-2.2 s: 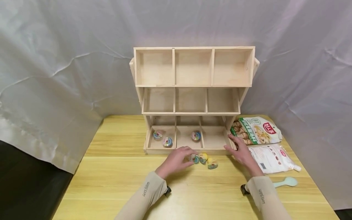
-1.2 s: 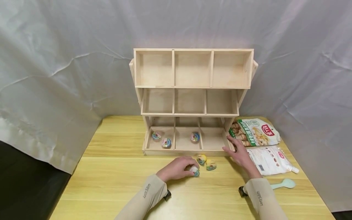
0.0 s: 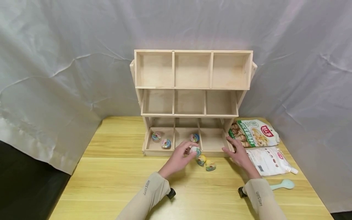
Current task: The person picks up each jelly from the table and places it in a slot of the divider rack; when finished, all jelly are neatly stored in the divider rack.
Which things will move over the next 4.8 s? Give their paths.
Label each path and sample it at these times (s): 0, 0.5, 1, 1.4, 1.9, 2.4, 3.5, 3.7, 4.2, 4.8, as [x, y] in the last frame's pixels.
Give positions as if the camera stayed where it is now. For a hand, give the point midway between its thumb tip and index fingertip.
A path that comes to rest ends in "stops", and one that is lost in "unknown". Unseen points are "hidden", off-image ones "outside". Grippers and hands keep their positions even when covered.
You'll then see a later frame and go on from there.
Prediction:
white jelly cup: [195, 151] [194, 150] [193, 150] [192, 150] [190, 149] [189, 149] [187, 142] [186, 141] [184, 138] [183, 141]
left hand: [199, 150] [198, 149] [195, 147] [196, 147] [194, 146] [194, 145] [194, 142] [195, 141] [190, 138] [189, 142]

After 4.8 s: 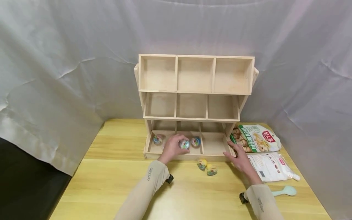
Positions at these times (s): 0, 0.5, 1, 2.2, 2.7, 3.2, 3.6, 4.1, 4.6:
left hand: [190, 146] [191, 147] [192, 148] [192, 147] [192, 147] [192, 147] [192, 146] [179, 139] [159, 139]

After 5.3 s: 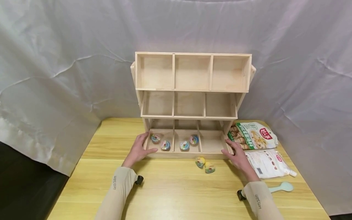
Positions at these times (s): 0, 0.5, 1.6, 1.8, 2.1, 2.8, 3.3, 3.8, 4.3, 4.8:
yellow jelly cup: [210, 168] [210, 168] [209, 168] [208, 169] [208, 170] [213, 152] [217, 148] [217, 147] [216, 145] [214, 141]
right hand: [225, 144] [225, 144] [208, 166] [207, 166] [208, 166] [214, 149] [219, 142] [218, 141] [214, 142] [211, 138]

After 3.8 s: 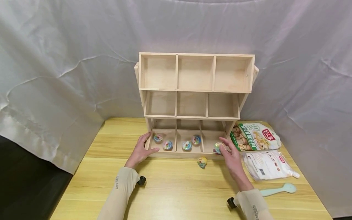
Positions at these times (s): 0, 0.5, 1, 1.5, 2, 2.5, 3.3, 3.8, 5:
yellow jelly cup: [219, 147] [219, 145] [216, 141] [212, 137] [209, 139] stops
right hand: [221, 141] [216, 142] [213, 138] [209, 135] stops

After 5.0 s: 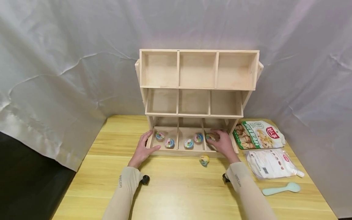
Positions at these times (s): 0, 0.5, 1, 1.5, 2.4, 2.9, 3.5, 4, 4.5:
yellow jelly cup: [204, 161] [204, 161] [204, 161] [201, 165] [200, 166] [201, 161] [206, 153] [212, 149] [219, 144]
right hand: [210, 135] [208, 151] [206, 162] [200, 164] [197, 167] [199, 161] [204, 153] [210, 148] [217, 144]

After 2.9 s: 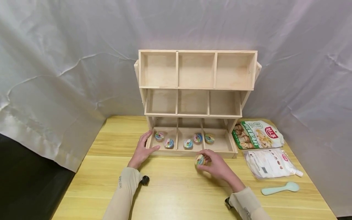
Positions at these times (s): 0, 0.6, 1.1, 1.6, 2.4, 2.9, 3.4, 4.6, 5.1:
yellow jelly cup: [201, 161] [205, 153] [211, 149] [218, 144] [222, 141] [221, 142] [220, 144] [216, 145] [216, 145]
right hand: [198, 161] [204, 153] [209, 148] [216, 144] [220, 138] [219, 140] [218, 142] [214, 143] [215, 143]

